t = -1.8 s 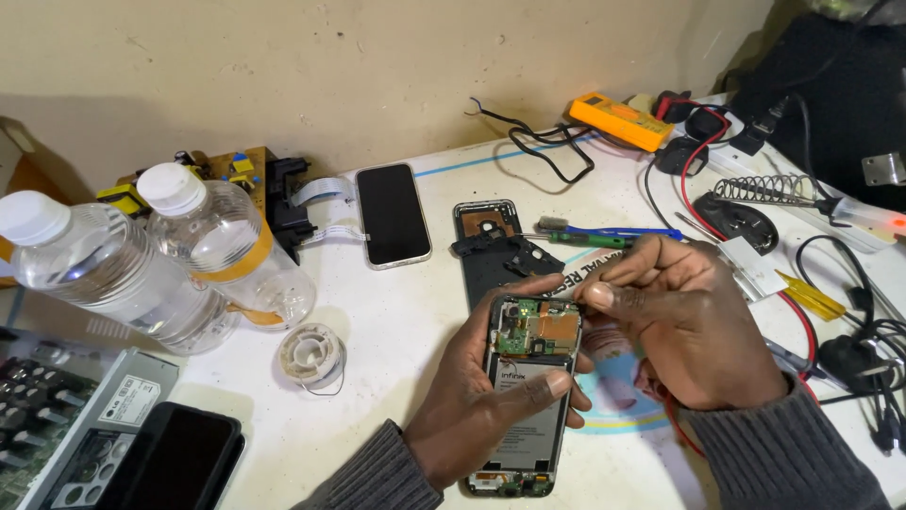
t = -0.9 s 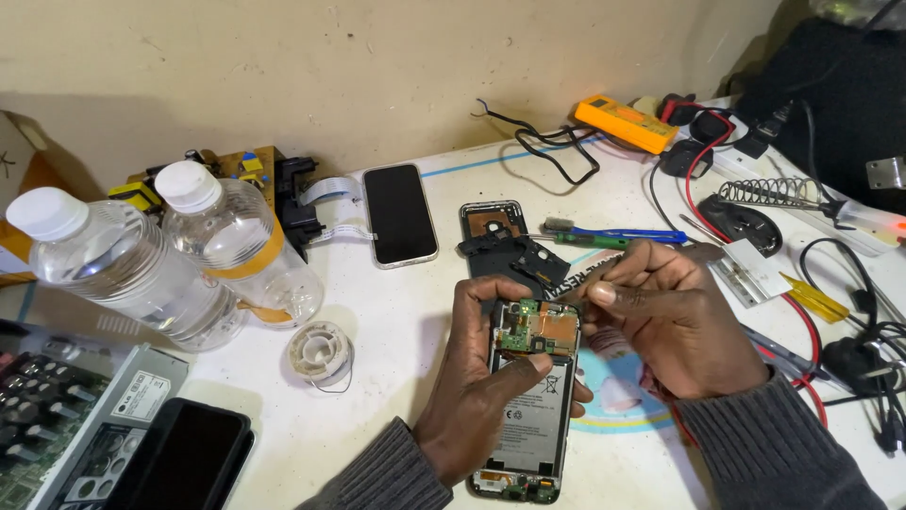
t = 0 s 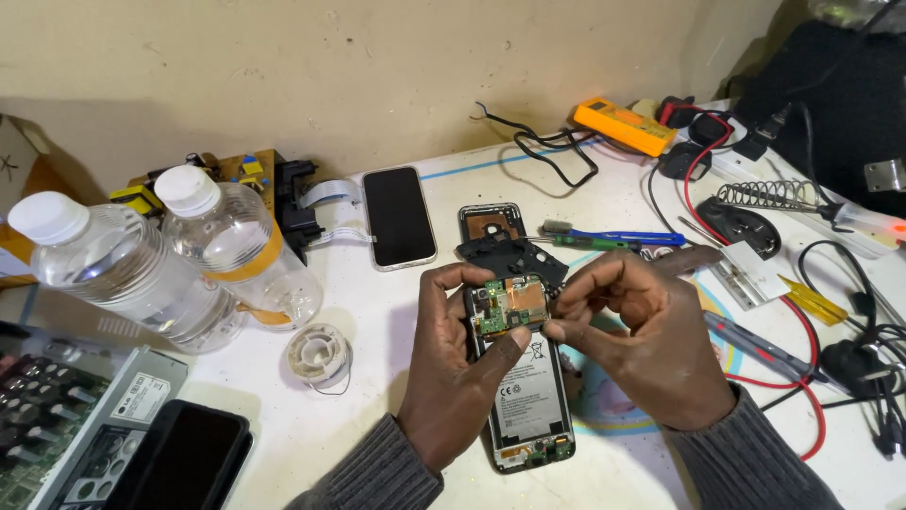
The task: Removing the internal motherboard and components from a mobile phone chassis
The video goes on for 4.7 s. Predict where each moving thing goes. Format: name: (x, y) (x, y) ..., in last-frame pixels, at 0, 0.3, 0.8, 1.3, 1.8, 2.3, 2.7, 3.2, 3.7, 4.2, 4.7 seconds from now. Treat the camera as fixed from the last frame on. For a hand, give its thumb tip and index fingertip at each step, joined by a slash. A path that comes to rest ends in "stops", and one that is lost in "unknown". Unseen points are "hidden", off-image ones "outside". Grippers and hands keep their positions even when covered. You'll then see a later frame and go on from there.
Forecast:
opened phone chassis with battery: (522, 382) (527, 386) (534, 395) (533, 394) (531, 388) (537, 386) (551, 389) stops
green phone motherboard with copper shield: (510, 306) (514, 308) (524, 315) (526, 314) (528, 309) (526, 310) (523, 313) (527, 310) (509, 299) (524, 313) (509, 307)
left hand: (527, 333)/(488, 283) (527, 335)/(497, 283) (537, 339)/(514, 287) (531, 340)/(513, 289) (530, 337)/(508, 288) (522, 332)/(519, 266) (529, 341)/(520, 290) (524, 332)/(513, 301) (488, 291)/(479, 284) (511, 306)/(502, 293) (491, 296)/(486, 291)
right hand: (544, 329)/(568, 303) (561, 328)/(574, 329) (584, 346)/(571, 339) (556, 335)/(566, 291) (557, 334)/(548, 283) (562, 331)/(548, 281) (564, 324)/(569, 296) (567, 323)/(576, 299) (561, 317)/(560, 309) (563, 303)/(566, 322) (568, 290)/(573, 304)

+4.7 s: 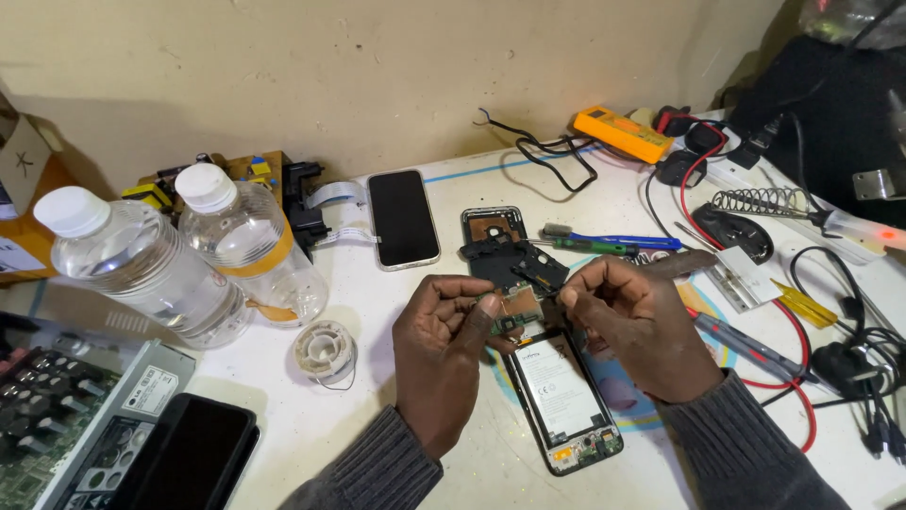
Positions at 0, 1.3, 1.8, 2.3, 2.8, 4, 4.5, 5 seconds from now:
opened phone chassis with battery: (555, 382) (555, 382) (555, 382) (555, 382) (561, 381) (576, 316) (500, 232) (511, 239)
green phone motherboard with copper shield: (512, 307) (481, 293) (477, 290) (475, 284) (465, 277) (474, 287) (477, 284) (506, 298)
left hand: (495, 296)/(490, 292) (458, 290)/(461, 275) (457, 288)/(460, 272) (467, 287)/(460, 262) (455, 282)/(447, 261) (455, 291)/(451, 272) (461, 283)/(448, 265) (490, 325)/(504, 316)
right hand: (569, 292)/(573, 306) (613, 276)/(599, 267) (592, 257)/(604, 266) (538, 272)/(532, 266) (519, 374)/(557, 334) (541, 293)/(573, 273) (479, 234)/(517, 207) (536, 297)/(533, 275)

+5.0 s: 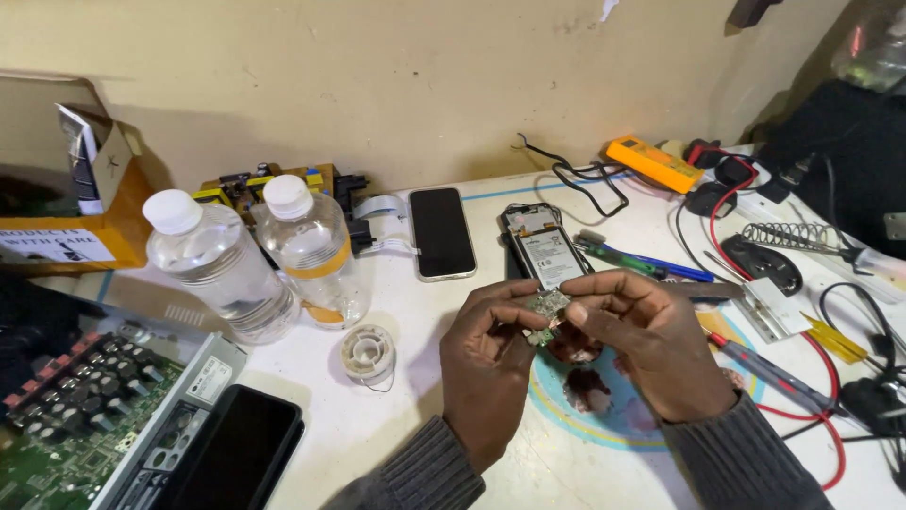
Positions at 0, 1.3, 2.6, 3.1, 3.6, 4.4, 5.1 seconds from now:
left hand: (529, 336)/(545, 327) (541, 313)/(530, 306) (553, 316)/(545, 292) (547, 317)/(558, 301) (540, 318)/(542, 305) (544, 317)/(539, 310) (550, 319)/(547, 311)
right hand: (572, 313)/(567, 292) (587, 309)/(580, 297) (566, 312)/(551, 324) (568, 320)/(563, 298) (574, 314)/(566, 302) (567, 322)/(551, 322) (571, 325)/(562, 314)

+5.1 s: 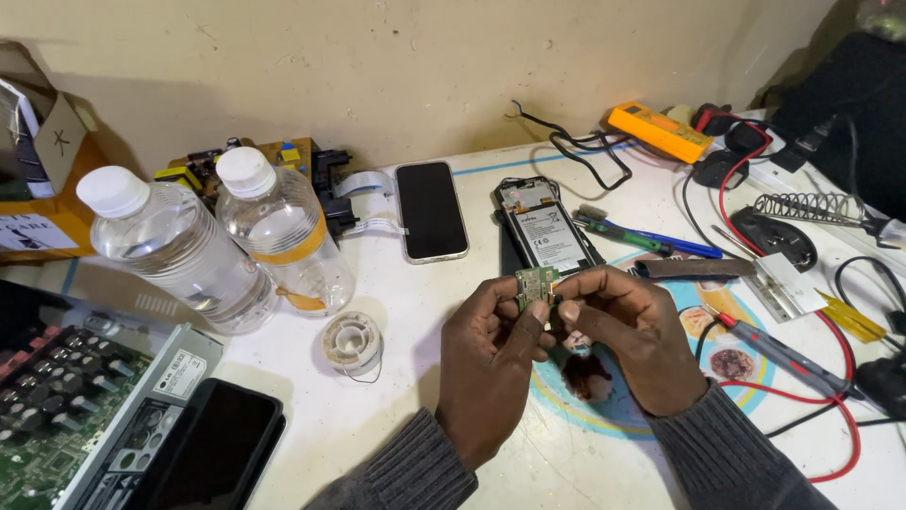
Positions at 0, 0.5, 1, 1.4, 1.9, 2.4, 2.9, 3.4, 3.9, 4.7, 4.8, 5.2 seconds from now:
green phone motherboard with copper shield: (537, 293) (540, 293) (543, 293) (546, 300) (547, 301) (541, 299) (540, 298) (548, 304) (556, 312) (565, 300) stops
left hand: (545, 302)/(542, 293) (542, 303)/(546, 290) (543, 306)/(551, 300) (550, 311)/(556, 311) (551, 307)/(554, 310) (537, 300)/(537, 312) (536, 296)/(539, 299) (540, 302)/(552, 295) (546, 308)/(567, 288) (580, 337)/(566, 248) (572, 325)/(566, 249) (573, 332)/(566, 253)
right hand: (568, 307)/(559, 295) (562, 300)/(558, 290) (566, 303)/(565, 300) (573, 304)/(571, 307) (571, 293)/(570, 306) (577, 290)/(573, 291) (575, 301)/(567, 294) (574, 308)/(568, 308) (574, 317)/(570, 320) (587, 283)/(588, 302) (595, 281)/(582, 295) (577, 303)/(578, 299)

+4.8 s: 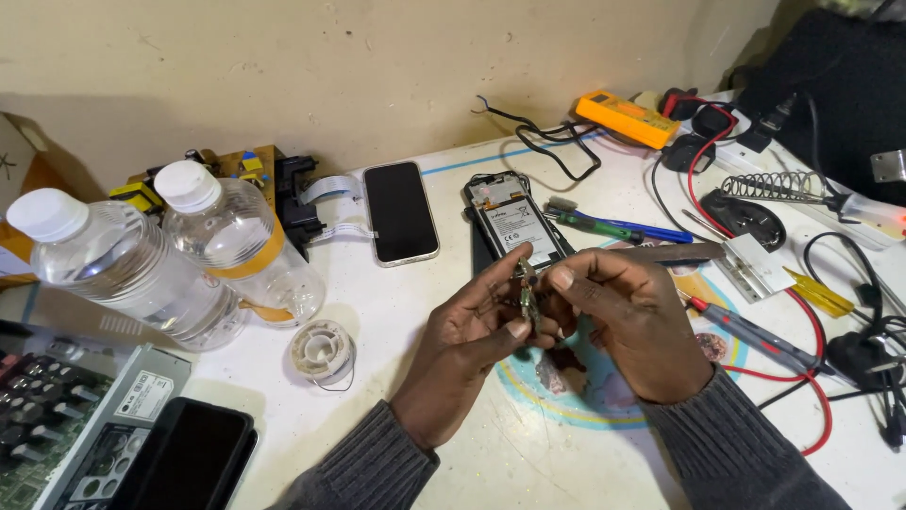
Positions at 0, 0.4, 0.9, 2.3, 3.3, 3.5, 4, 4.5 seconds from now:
green phone motherboard with copper shield: (528, 297) (527, 299) (524, 300) (505, 293) (503, 297) stops
left hand: (531, 323)/(528, 245) (534, 329)/(529, 249) (518, 322)/(530, 260) (499, 289)/(492, 277) (507, 308)/(502, 281) (508, 310)/(493, 274) (511, 311)/(504, 280) (510, 314)/(513, 288)
right hand: (558, 275)/(548, 291) (542, 298)/(544, 294) (559, 319)/(540, 284) (531, 300)/(554, 299) (521, 304)/(536, 305) (523, 303)/(539, 306) stops

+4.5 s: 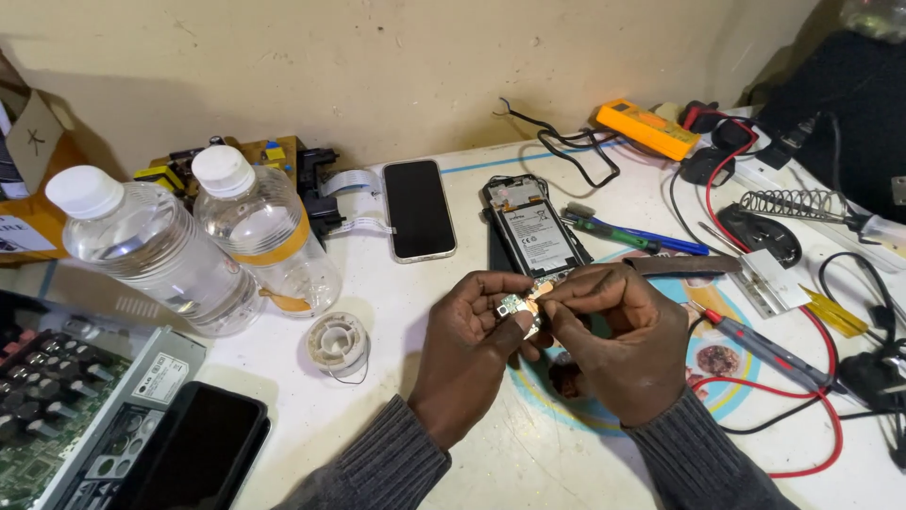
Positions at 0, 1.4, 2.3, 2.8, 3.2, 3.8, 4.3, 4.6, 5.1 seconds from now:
green phone motherboard with copper shield: (525, 303) (524, 303) (526, 302) (515, 302) (519, 305) (525, 303) (498, 287) (493, 279) (509, 279)
left hand: (530, 315)/(533, 289) (530, 312)/(531, 284) (534, 316)/(539, 285) (527, 308)/(525, 298) (529, 308)/(533, 307) (509, 327)/(537, 304) (503, 301)/(488, 257) (493, 284)/(485, 266) (504, 279)/(496, 263)
right hand: (550, 306)/(562, 310) (542, 311)/(567, 320) (554, 313)/(587, 317) (538, 318)/(547, 284) (562, 297)/(555, 288) (586, 266)/(578, 266) (567, 268)/(569, 260) (580, 262)/(579, 254) (558, 286)/(554, 269)

